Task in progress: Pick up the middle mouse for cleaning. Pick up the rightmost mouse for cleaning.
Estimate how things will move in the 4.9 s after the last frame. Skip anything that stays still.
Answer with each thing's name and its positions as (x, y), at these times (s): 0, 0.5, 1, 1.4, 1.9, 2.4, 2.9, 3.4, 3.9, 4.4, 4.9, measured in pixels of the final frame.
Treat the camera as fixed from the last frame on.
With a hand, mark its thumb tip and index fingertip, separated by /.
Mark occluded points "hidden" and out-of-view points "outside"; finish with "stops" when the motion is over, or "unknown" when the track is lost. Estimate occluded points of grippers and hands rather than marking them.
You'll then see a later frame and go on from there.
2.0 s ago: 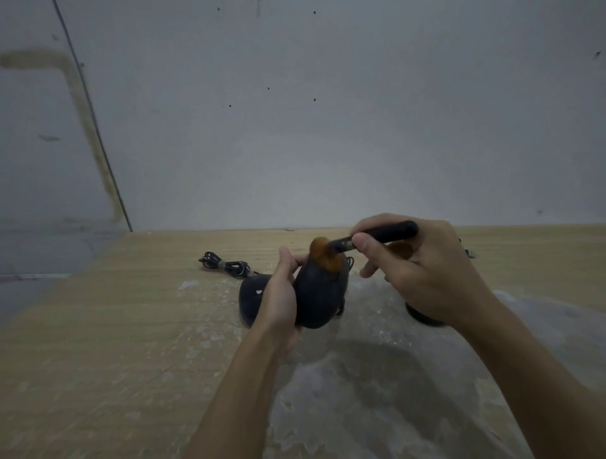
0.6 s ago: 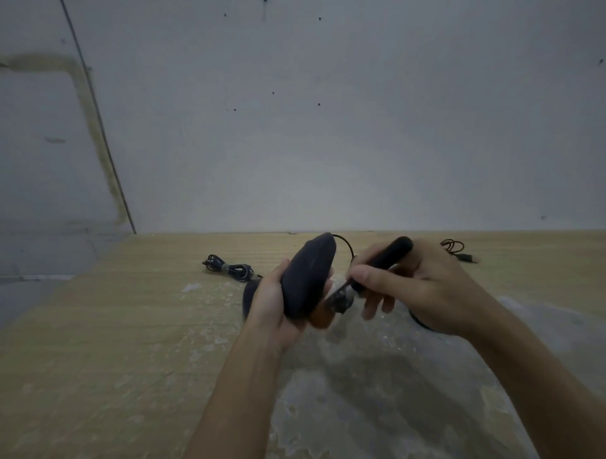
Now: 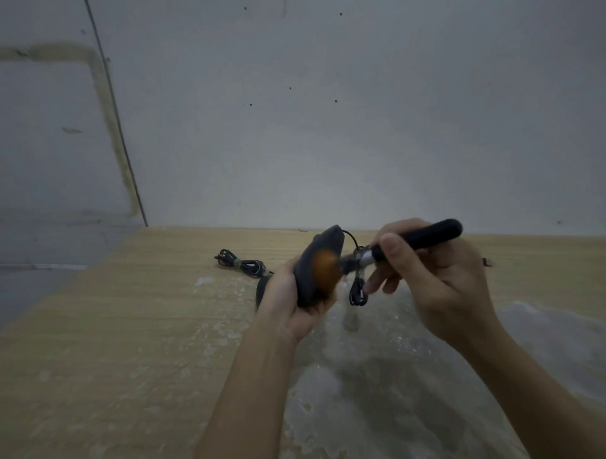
black makeup brush with orange bristles: (386, 249) (446, 207) (437, 222) (440, 242) (450, 245) (495, 251) (482, 265) (485, 248) (510, 234) (488, 237) (499, 248)
black wired mouse: (317, 266) (339, 273) (365, 310) (374, 328) (379, 314) (375, 300) stops
black contoured wired mouse: (448, 312) (448, 312) (448, 312) (448, 312) (448, 312) (448, 312) (455, 308) (450, 304) (439, 304) (443, 305) (433, 303)
left hand: (312, 254)/(328, 256) (310, 253)/(322, 252) (346, 276)/(346, 259) (352, 287)/(355, 280) (378, 327)/(370, 280) (409, 289)/(404, 256) (417, 266)/(419, 284) (411, 269)/(434, 274) (387, 261)/(426, 266) (393, 253)/(437, 266) (386, 253)/(426, 263)
right hand: (385, 229)/(369, 238) (445, 199)/(433, 190) (435, 210)/(426, 211) (444, 225)/(430, 235) (459, 226)/(443, 237) (493, 244)/(492, 236) (469, 261)/(467, 248) (470, 244)/(468, 234) (509, 219)/(488, 236) (492, 218)/(474, 234) (503, 217)/(487, 247)

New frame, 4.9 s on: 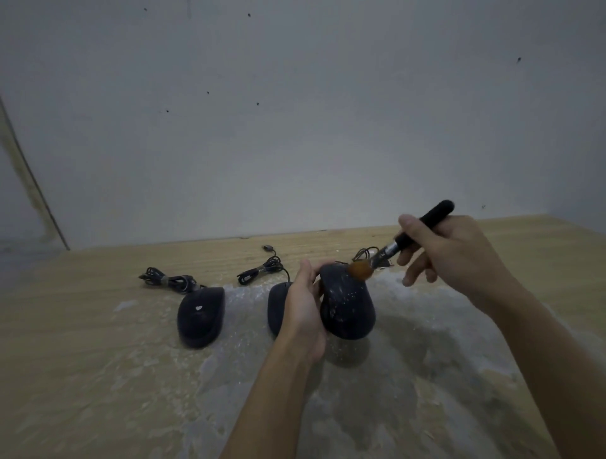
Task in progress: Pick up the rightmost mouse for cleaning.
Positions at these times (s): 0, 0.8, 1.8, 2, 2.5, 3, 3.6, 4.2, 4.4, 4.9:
black makeup brush with orange bristles: (401, 240) (376, 232) (429, 200) (402, 222) (393, 224) (394, 223) (403, 215) (373, 241) (380, 229) (387, 230)
black contoured wired mouse: (347, 301) (344, 294) (356, 286) (353, 276) (342, 272) (344, 272) (341, 266) (341, 265) (340, 265) (345, 269)
left hand: (305, 255)/(344, 261) (305, 256)/(341, 262) (366, 296)/(341, 258) (363, 287)/(340, 254) (349, 278)/(333, 245) (353, 280)/(328, 239) (360, 284)/(325, 222) (360, 282)/(327, 223) (359, 283)/(326, 222) (360, 286)/(333, 229)
right hand: (402, 209)/(392, 240) (369, 219)/(362, 238) (428, 173)/(415, 192) (399, 199)/(389, 213) (387, 207)/(378, 221) (386, 207)/(378, 217) (389, 203)/(383, 209) (369, 224)/(359, 238) (370, 213)/(367, 226) (368, 216)/(371, 234)

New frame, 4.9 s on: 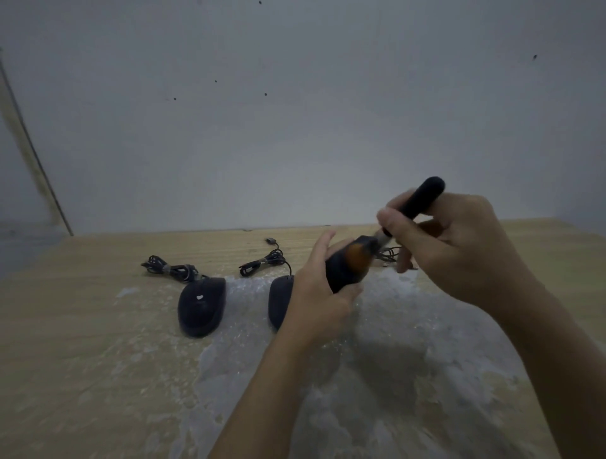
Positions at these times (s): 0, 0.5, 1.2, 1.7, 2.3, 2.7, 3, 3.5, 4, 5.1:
black makeup brush with orange bristles: (394, 224) (391, 241) (398, 225) (397, 219) (431, 204) (401, 210) (384, 215) (374, 227) (361, 236) (369, 239)
black contoured wired mouse: (348, 264) (344, 271) (342, 261) (339, 263) (339, 254) (323, 250) (315, 248) (308, 247) (308, 245) (309, 253)
left hand: (363, 282)/(338, 223) (360, 292)/(332, 231) (359, 280)/(328, 217) (351, 283)/(332, 218) (356, 271)/(327, 210) (308, 230)/(319, 225) (296, 231)/(313, 229) (284, 232)/(303, 229) (300, 234)/(309, 231) (302, 239)/(304, 233)
right hand: (375, 209)/(377, 228) (371, 222)/(373, 239) (394, 204)/(385, 223) (387, 202)/(389, 219) (421, 184)/(414, 199) (400, 199)/(383, 208) (382, 211)/(368, 208) (371, 224)/(357, 222) (349, 239)/(341, 232) (357, 231)/(352, 237)

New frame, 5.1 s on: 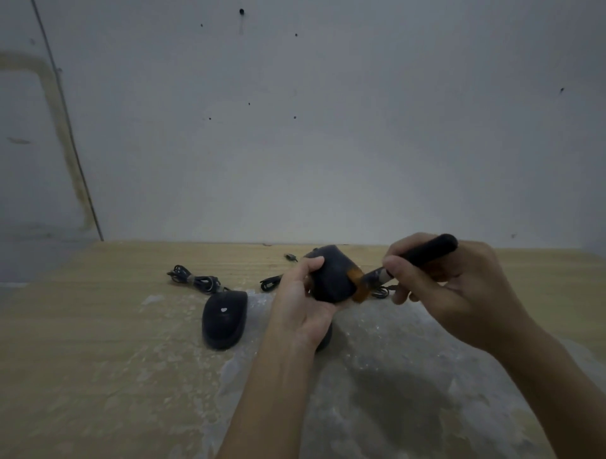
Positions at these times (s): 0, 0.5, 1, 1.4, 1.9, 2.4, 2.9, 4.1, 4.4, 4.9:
black makeup brush with orange bristles: (401, 265) (381, 280) (393, 264) (387, 270) (399, 256) (405, 255) (405, 263) (462, 229) (472, 224) (447, 238)
black contoured wired mouse: (334, 274) (332, 269) (340, 265) (336, 263) (334, 262) (336, 263) (332, 262) (367, 277) (369, 282) (364, 286)
left hand: (328, 259)/(330, 253) (319, 252)/(325, 248) (329, 254)/(332, 251) (318, 252)/(328, 254) (322, 250)/(328, 245) (329, 250)/(331, 245) (323, 250)/(327, 245) (363, 277)/(365, 247) (365, 289)/(369, 249) (366, 294)/(370, 254)
right hand: (391, 258)/(383, 261) (366, 277)/(360, 283) (376, 255)/(375, 267) (375, 258)/(369, 268) (382, 254)/(375, 254) (391, 250)/(381, 250) (390, 262)/(383, 259) (464, 214)/(440, 222) (472, 207)/(456, 210) (447, 221)/(433, 226)

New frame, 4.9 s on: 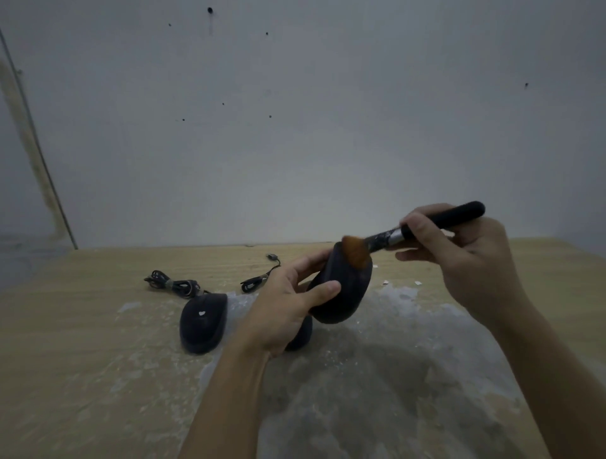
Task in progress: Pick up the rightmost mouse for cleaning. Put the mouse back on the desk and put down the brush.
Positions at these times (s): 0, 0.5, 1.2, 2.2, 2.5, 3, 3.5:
black makeup brush with orange bristles: (413, 230) (400, 239) (408, 273) (407, 286) (404, 275) (307, 252) (94, 283)
black contoured wired mouse: (342, 282) (343, 280) (366, 300) (369, 325) (370, 312) (380, 308) (380, 308)
left hand: (340, 289)/(343, 250) (342, 281)/(342, 245) (363, 287)/(364, 251) (376, 333)/(373, 285) (378, 320)/(374, 277) (299, 253)/(324, 256) (98, 284)/(104, 279)
right hand: (412, 213)/(400, 220) (389, 229)/(382, 236) (386, 241)/(372, 238) (379, 265)/(379, 269) (381, 259)/(380, 255) (296, 267)/(298, 242) (116, 351)/(119, 292)

